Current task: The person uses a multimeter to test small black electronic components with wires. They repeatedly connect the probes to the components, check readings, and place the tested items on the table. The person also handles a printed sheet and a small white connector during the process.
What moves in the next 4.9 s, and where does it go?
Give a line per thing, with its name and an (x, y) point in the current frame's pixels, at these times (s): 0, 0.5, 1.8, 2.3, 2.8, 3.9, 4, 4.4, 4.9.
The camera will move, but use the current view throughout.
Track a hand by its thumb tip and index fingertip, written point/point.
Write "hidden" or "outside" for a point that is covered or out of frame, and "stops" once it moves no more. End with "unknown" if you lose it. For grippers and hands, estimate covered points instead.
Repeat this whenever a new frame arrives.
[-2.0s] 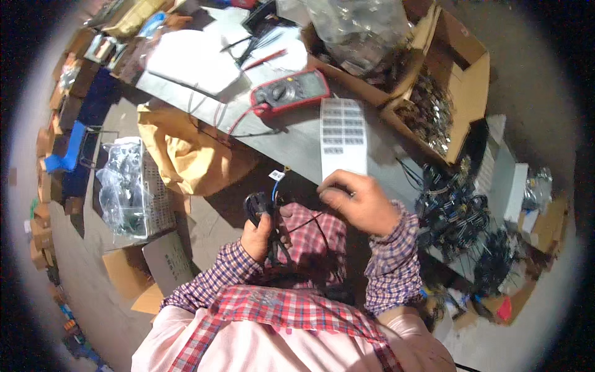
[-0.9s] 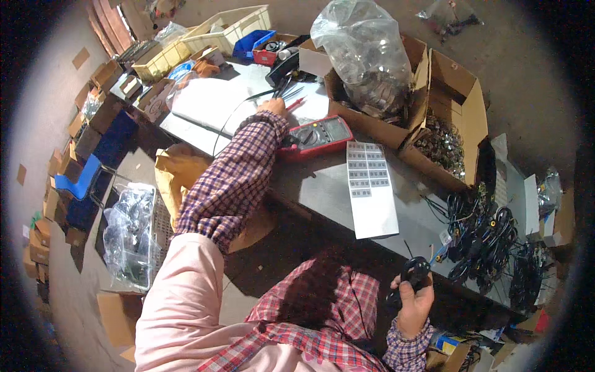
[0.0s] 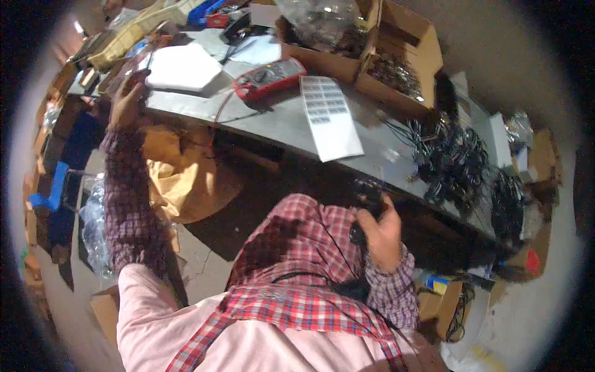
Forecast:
coiled black power cord: (367, 200) (320, 221) (335, 249) (332, 251) (335, 252) (333, 249) (331, 249) (327, 250) (317, 247)
red multimeter probe: (139, 73) (134, 221) (287, 261) (289, 264) (271, 252) (296, 259) (296, 260) (293, 258) hidden
black multimeter probe: (149, 60) (151, 185) (290, 260) (291, 260) (267, 239) (287, 254) (288, 256) (290, 254) (284, 249)
left hand: (140, 78)/(145, 69) (143, 227)/(137, 200) (271, 261)/(280, 253) (271, 262)/(282, 253) (266, 257)/(270, 246) (284, 266)/(282, 262) (283, 268)/(282, 262) (280, 264)/(280, 257) (274, 259)/(279, 252)
right hand: (360, 212)/(362, 196) (318, 237)/(323, 219) (337, 248)/(330, 238) (333, 251)/(326, 240) (334, 250)/(330, 240) (332, 253)/(328, 241) (329, 255)/(325, 243) (329, 261)/(328, 253) (321, 253)/(319, 251)

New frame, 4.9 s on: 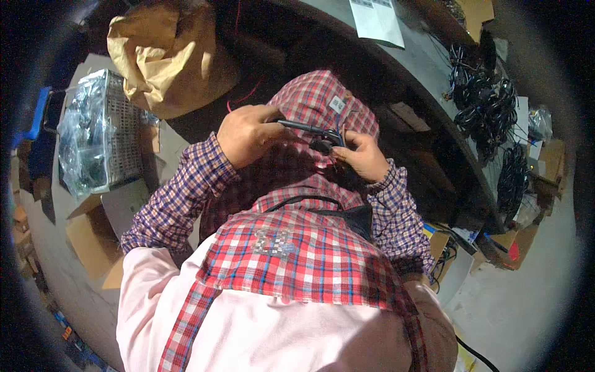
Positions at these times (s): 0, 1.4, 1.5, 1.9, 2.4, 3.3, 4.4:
coiled black power cord: (328, 141) (314, 130) (313, 131) (314, 131) (311, 134) (313, 131) (333, 122)
red multimeter probe: hidden (277, 130) (277, 130) (279, 130) (275, 133) (277, 128) (287, 122)
black multimeter probe: (297, 126) (287, 95) (288, 95) (287, 94) (287, 95) (287, 90) (281, 111)
left hand: (277, 144)/(286, 135) (258, 114)/(272, 112) (259, 114)/(272, 112) (258, 116)/(271, 113) (259, 113)/(272, 109) (258, 112)/(273, 107) (278, 120)/(281, 107)
right hand: (333, 150)/(330, 147) (315, 141)/(317, 136) (314, 141)/(317, 136) (315, 140)/(317, 134) (311, 143)/(313, 137) (313, 139)/(314, 131) (332, 135)/(335, 126)

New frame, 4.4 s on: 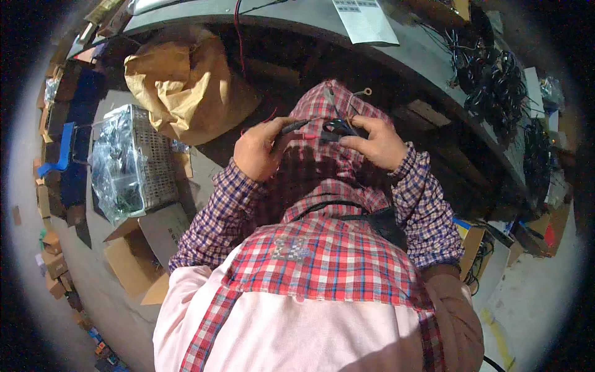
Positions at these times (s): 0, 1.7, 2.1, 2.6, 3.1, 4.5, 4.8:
coiled black power cord: hidden hidden (494, 86) (365, 134) (343, 143) stops
red multimeter probe: (299, 136) (262, 107) (255, 99) (269, 113) (269, 124) (332, 186) (310, 162)
black multimeter probe: (293, 126) (240, 115) (230, 103) (237, 112) (247, 118) (322, 191) (286, 171)
left hand: (291, 136)/(292, 123) (253, 117)/(253, 113) (242, 110)/(242, 104) (251, 126)/(255, 118) (256, 132)/(259, 127) (309, 187)/(318, 176) (291, 168)/(298, 154)
right hand: (342, 142)/(346, 133) (522, 87)/(527, 93) (480, 90)/(495, 97) (370, 136)/(364, 120) (347, 141)/(335, 145) (356, 131)/(359, 123) (355, 134)/(366, 124)

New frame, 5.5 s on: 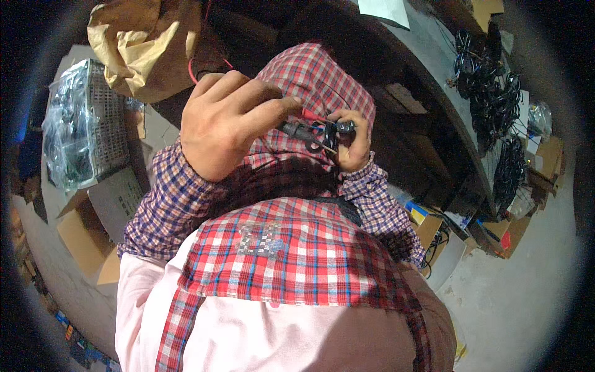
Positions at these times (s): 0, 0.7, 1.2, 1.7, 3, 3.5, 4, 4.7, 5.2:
coiled black power cord: (330, 133) (321, 136) (315, 133) (309, 133) (305, 136) (304, 135) (304, 135) (330, 101) (323, 108)
red multimeter probe: (307, 113) (304, 118) (297, 116) (288, 114) (272, 102) (267, 99) (275, 103) (292, 50) (292, 41)
black multimeter probe: (297, 131) (296, 131) (290, 131) (290, 126) (262, 97) (266, 104) (266, 108) (203, 67) (245, 89)
left hand: (271, 114)/(293, 98) (276, 120)/(294, 106) (264, 118)/(285, 103) (268, 115)/(281, 102) (249, 102)/(251, 94) (249, 102)/(254, 91) (248, 103)/(255, 94) (189, 77)/(185, 63) (231, 101)/(223, 96)
right hand: (326, 132)/(342, 118) (315, 137)/(329, 117) (329, 131)/(329, 114) (333, 129)/(325, 113) (314, 121)/(318, 112) (315, 121)/(310, 115) (312, 121)/(305, 113) (332, 103)/(316, 93) (329, 98)/(313, 83)

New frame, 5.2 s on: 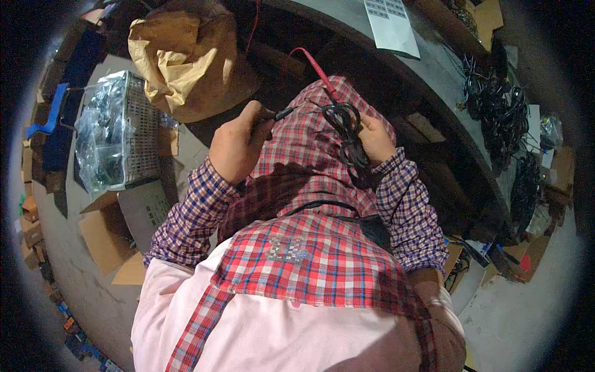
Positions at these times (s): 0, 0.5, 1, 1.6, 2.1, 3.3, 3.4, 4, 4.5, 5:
coiled black power cord: (349, 136) (341, 129) (337, 124) (332, 126) (328, 125) (110, 214) (80, 293) hidden hidden hidden
coiled black power cord: hidden hidden hidden hidden hidden hidden hidden (520, 131) (538, 107) (330, 120)
red multimeter probe: (321, 74) (322, 70) (319, 66) (311, 66) (307, 65) (247, 115) (242, 120) (241, 90) (256, 88) (273, 90)
black multimeter probe: (282, 114) (281, 106) (284, 100) (286, 95) (283, 95) hidden hidden (221, 106) (234, 101) (249, 114)
left hand: (270, 123)/(263, 119) (269, 115)/(265, 112) (266, 112)/(261, 109) (268, 106)/(267, 101) (269, 111)/(265, 103) (227, 115)/(228, 99) (230, 117)/(232, 98) (230, 100)/(234, 95) (247, 94)/(249, 90) (274, 110)/(274, 100)
right hand: (353, 127)/(339, 113) (347, 125)/(339, 110) (342, 118)/(335, 110) (335, 114)/(331, 114) (332, 113)/(328, 114) (136, 166)/(126, 115) (115, 205)/(86, 130) (519, 141)/(521, 137) (526, 104)/(528, 111) (332, 140)/(345, 117)

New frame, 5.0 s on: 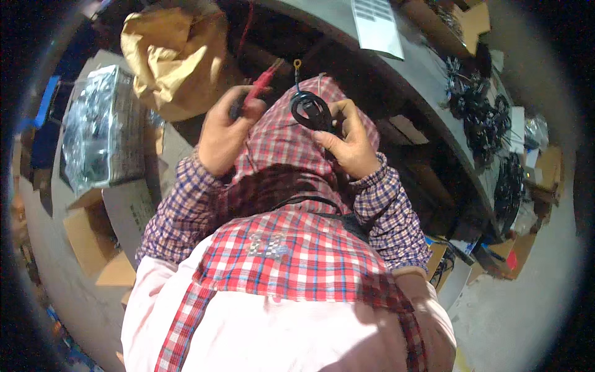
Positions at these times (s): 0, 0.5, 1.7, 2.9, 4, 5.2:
coiled black power cord: (314, 115) (291, 126) (331, 121) (322, 128) (310, 123) (315, 120)
red multimeter probe: (261, 85) (266, 97) (285, 124) (287, 135) (283, 130) (282, 122)
black multimeter probe: (237, 108) (253, 104) (264, 150) (271, 155) (277, 147) (284, 92)
left hand: (261, 104)/(261, 95) (274, 112)/(277, 111) (255, 127)/(279, 110) (264, 136)/(277, 121) (268, 134)/(275, 123) (274, 102)/(264, 93)
right hand: (316, 134)/(329, 113) (296, 145)/(294, 126) (335, 120)/(325, 117) (323, 133)/(329, 128) (306, 135)/(314, 124) (310, 127)/(317, 123)

